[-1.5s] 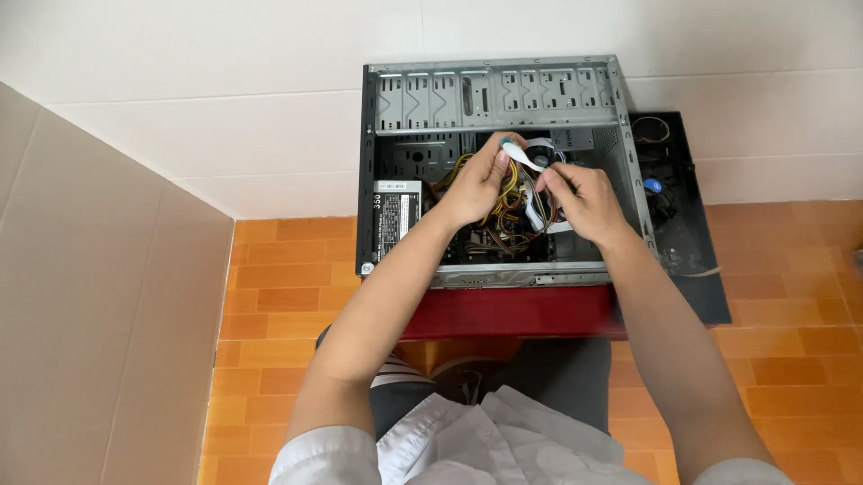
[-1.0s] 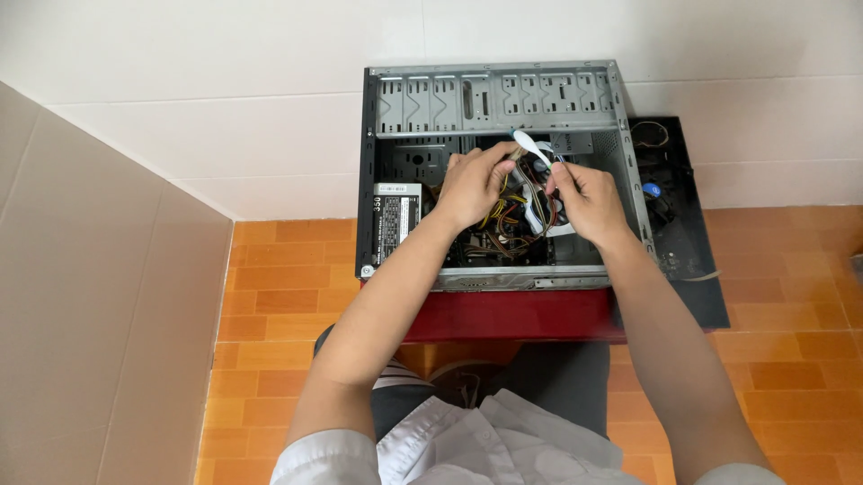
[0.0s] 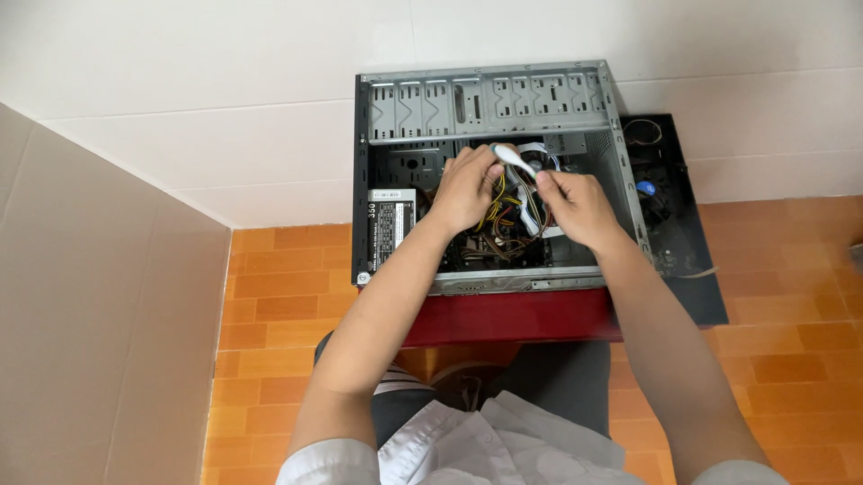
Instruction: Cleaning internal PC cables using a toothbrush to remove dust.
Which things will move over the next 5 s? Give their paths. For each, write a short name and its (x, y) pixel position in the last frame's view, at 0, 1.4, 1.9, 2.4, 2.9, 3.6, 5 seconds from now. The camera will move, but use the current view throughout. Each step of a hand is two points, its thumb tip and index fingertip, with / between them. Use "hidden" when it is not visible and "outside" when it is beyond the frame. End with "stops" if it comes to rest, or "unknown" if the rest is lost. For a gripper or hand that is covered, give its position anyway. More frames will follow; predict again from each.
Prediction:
left hand: (503, 167)/(506, 174) (498, 163)/(511, 164) (500, 163)/(512, 159) (498, 163)/(512, 158) (505, 164)/(511, 170) (500, 165)/(510, 156) (502, 164)/(513, 151)
right hand: (538, 175)/(549, 210) (542, 173)/(546, 207) (549, 170)/(552, 203) (548, 170)/(550, 202) (541, 175)/(546, 207) (551, 168)/(553, 202) (554, 166)/(555, 198)

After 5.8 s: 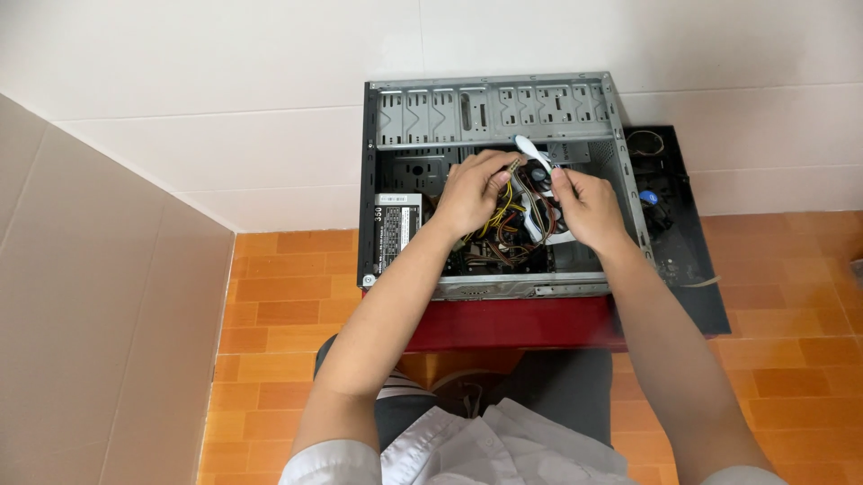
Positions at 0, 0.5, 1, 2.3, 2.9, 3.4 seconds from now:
white and green toothbrush: (550, 170) (544, 175) (538, 182) (555, 159) (513, 173) (509, 177)
left hand: (509, 172)/(523, 158) (511, 175)/(513, 164) (532, 208)/(540, 185) (520, 185)/(498, 198) (522, 175)/(524, 162) (517, 165)/(521, 171)
right hand: (558, 173)/(557, 204) (551, 176)/(552, 205) (530, 195)/(553, 215) (547, 182)/(553, 184) (538, 195)/(518, 170) (569, 168)/(563, 154)

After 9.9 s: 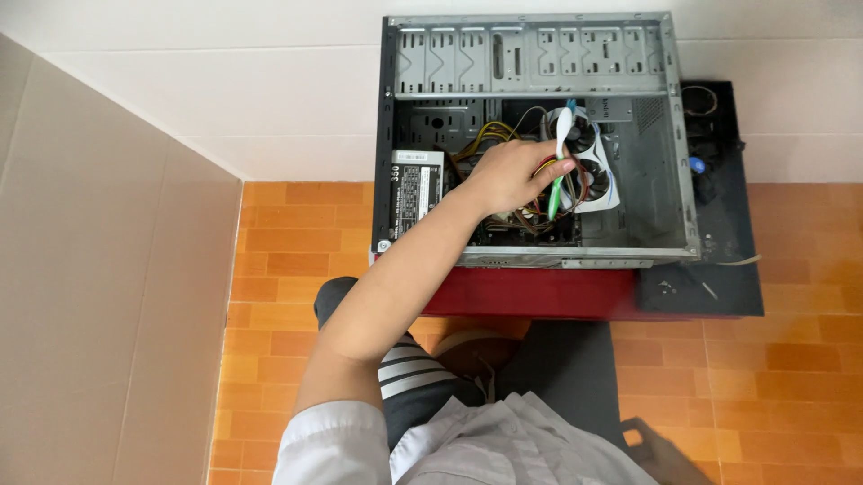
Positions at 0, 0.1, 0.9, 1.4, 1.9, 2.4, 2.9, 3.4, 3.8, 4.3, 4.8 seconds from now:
white and green toothbrush: (560, 159) (561, 157) (554, 117) (560, 132) (574, 119) (566, 132) (579, 124) (568, 128) (566, 130) (562, 139) (581, 114)
bundle of multicolored PC power cables: (537, 193) (537, 192) (541, 180) (537, 172) (538, 170) (537, 175) (536, 173) (538, 176) stops
left hand: (569, 164)/(564, 169) (571, 163)/(566, 168) (562, 137)/(555, 125) (521, 134)/(535, 104) (536, 127)/(544, 101) (531, 124)/(535, 125) (541, 130)/(547, 112) (557, 160)/(553, 132) (565, 168)/(566, 139) (557, 129)/(554, 140) (539, 119)/(545, 122)
right hand: (632, 442)/(621, 425) (651, 408)/(638, 392) (569, 136)/(568, 162) (577, 135)/(587, 171) (586, 128)/(595, 170) (579, 138)/(594, 178) (585, 129)/(597, 175) (571, 143)/(593, 173) (564, 151)/(572, 171) (556, 158)/(566, 178) (581, 126)/(590, 166)

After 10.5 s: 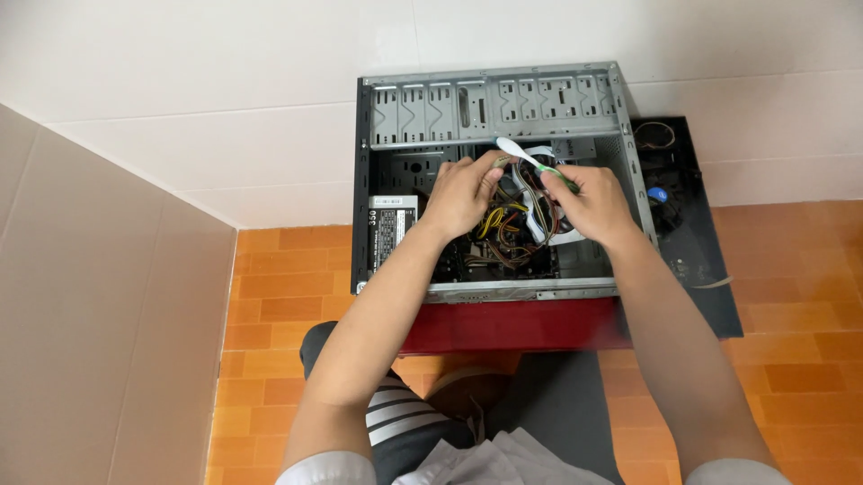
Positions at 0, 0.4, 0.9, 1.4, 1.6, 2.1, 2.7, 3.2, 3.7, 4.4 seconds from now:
white and green toothbrush: (539, 166) (531, 172) (539, 167) (536, 165) (533, 167) (535, 170) (534, 173) (558, 149) (547, 153) (531, 167)
left hand: (498, 169)/(508, 170) (499, 168)/(505, 179) (498, 170)/(507, 176) (501, 168)/(504, 179) (501, 169)/(505, 176) (507, 177)/(513, 172) (527, 201)/(525, 204) (523, 196)/(524, 202) (537, 208)/(529, 212) (505, 162)/(515, 168)
right hand: (542, 176)/(554, 207) (541, 180)/(553, 210) (543, 178)/(552, 208) (542, 175)/(553, 206) (541, 176)/(550, 207) (540, 179)/(551, 208) (527, 195)/(541, 200) (554, 163)/(564, 189) (544, 169)/(555, 197) (536, 179)/(546, 208)

